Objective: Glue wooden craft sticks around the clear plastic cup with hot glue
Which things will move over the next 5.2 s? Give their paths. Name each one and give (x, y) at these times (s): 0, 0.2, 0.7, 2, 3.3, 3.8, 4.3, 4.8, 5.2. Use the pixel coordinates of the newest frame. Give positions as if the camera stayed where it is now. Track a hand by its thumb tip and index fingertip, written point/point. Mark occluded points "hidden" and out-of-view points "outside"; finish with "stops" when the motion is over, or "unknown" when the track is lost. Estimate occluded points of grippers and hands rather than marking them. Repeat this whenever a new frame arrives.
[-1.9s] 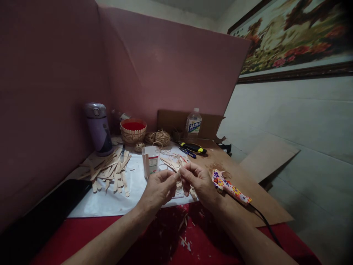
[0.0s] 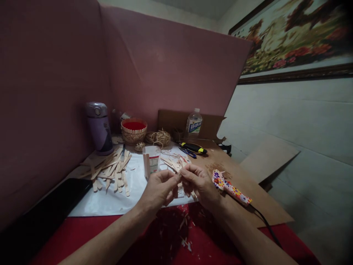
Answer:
left hand: (185, 172)/(177, 184) (185, 172)/(177, 184) (183, 172)/(178, 184) (182, 170)/(178, 191) (183, 175)/(179, 182) (183, 173)/(176, 182) (173, 166)/(175, 177) (183, 177)/(177, 185) (183, 177)/(178, 182)
right hand: (181, 170)/(183, 178) (181, 169)/(183, 179) (180, 169)/(183, 177) (186, 161)/(183, 167) (195, 157)/(197, 163) (190, 158)/(192, 164) (183, 167)/(179, 169) (186, 162)/(185, 167) (185, 164)/(188, 169)

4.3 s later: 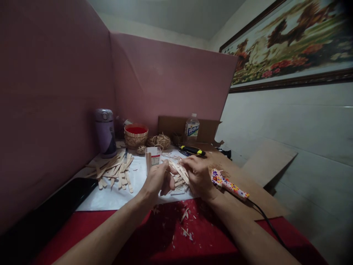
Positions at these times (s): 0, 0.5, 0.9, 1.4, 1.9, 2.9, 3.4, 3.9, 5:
wooden craft stick: (175, 165) (184, 164) (183, 165) (180, 168) (180, 170) (181, 171) (180, 171) (178, 172) (177, 177)
left hand: (173, 161)/(175, 173) (183, 172)/(177, 180) (183, 171)/(178, 177) (184, 170)/(181, 178) (184, 171)/(179, 179) (185, 175)/(184, 182) (183, 171)/(181, 181) (186, 172)/(179, 178) (181, 164)/(176, 178)
right hand: (182, 164)/(178, 166) (185, 158)/(185, 164) (184, 159)/(187, 165) (183, 159)/(185, 166) (182, 161)/(185, 168) (183, 160)/(186, 168) (180, 163)/(184, 171) (178, 165)/(182, 173) (184, 161)/(188, 170)

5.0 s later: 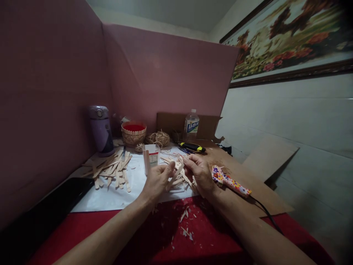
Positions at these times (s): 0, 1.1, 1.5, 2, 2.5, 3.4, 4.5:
wooden craft stick: (176, 175) (189, 156) (189, 157) (186, 161) (186, 164) (183, 179) (183, 179)
clear plastic cup with label and glued sticks: (151, 159) (151, 159) (151, 159) (151, 160) (151, 151) (160, 157) (166, 157)
floral-patterned hot glue gun: (228, 182) (228, 182) (228, 182) (228, 182) (228, 182) (228, 182) (224, 159)
left hand: (180, 162)/(175, 176) (180, 172)/(176, 184) (148, 146)/(136, 130) (154, 169)/(152, 148) (152, 150)/(152, 146) (159, 152)/(165, 154) (161, 154)/(170, 154)
right hand: (183, 158)/(187, 168) (198, 145)/(198, 152) (200, 145)/(198, 152) (197, 147)/(193, 155) (195, 147)/(193, 155) (188, 159)/(187, 162) (226, 175)/(233, 178)

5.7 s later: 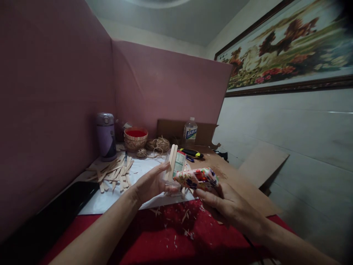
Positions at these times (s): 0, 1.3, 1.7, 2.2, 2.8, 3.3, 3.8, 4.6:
clear plastic cup with label and glued sticks: (175, 166) (175, 166) (175, 166) (176, 166) (177, 168) (178, 170) (178, 172) (178, 174)
floral-patterned hot glue gun: (197, 179) (197, 179) (197, 179) (198, 178) (198, 176) (199, 175) (202, 173) (205, 169)
right hand: (196, 189)/(208, 203) (195, 189)/(206, 205) (194, 189)/(208, 204) (196, 189)/(210, 206) (196, 185)/(210, 202) (198, 184)/(210, 199) (200, 182)/(210, 198) (202, 178)/(213, 197)

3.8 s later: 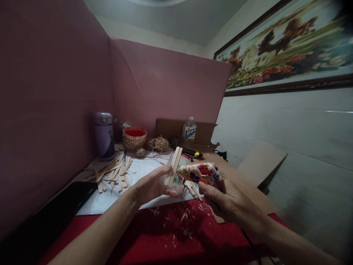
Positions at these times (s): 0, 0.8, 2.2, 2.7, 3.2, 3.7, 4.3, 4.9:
floral-patterned hot glue gun: (201, 173) (203, 169) (207, 159) (208, 157) (211, 155) (208, 158) (208, 157) (210, 155)
right hand: (199, 181)/(209, 198) (201, 177)/(212, 196) (204, 167)/(214, 188) (204, 165)/(213, 184) (208, 161)/(209, 176) (204, 166)/(211, 184) (204, 165)/(215, 186) (206, 161)/(209, 178)

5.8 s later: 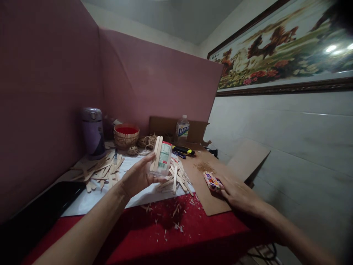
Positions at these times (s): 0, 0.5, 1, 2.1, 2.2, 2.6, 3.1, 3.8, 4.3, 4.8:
wooden craft stick: (175, 178) (175, 178) (175, 174) (172, 162) (172, 160) (179, 168) (174, 167) stops
clear plastic cup with label and glued sticks: (161, 157) (155, 152) (155, 154) (161, 162) (162, 162) (163, 163) (164, 164) (166, 165) (168, 167) (169, 168)
floral-patterned hot glue gun: (213, 182) (227, 189) stops
left hand: (157, 154)/(166, 153) (151, 150)/(158, 147) (152, 152)/(159, 149) (159, 158)/(166, 158) (160, 159)/(167, 159) (161, 159)/(169, 159) (160, 160)/(168, 161) (163, 162)/(170, 162) (164, 165)/(172, 166) (164, 165)/(173, 166)
right hand: (221, 187)/(213, 177) (185, 173)/(182, 174) (172, 161)/(173, 164) (182, 150)/(182, 146) (182, 150)/(181, 147) (181, 151)/(179, 152) (178, 155)/(175, 149) (181, 151)/(180, 150) stops

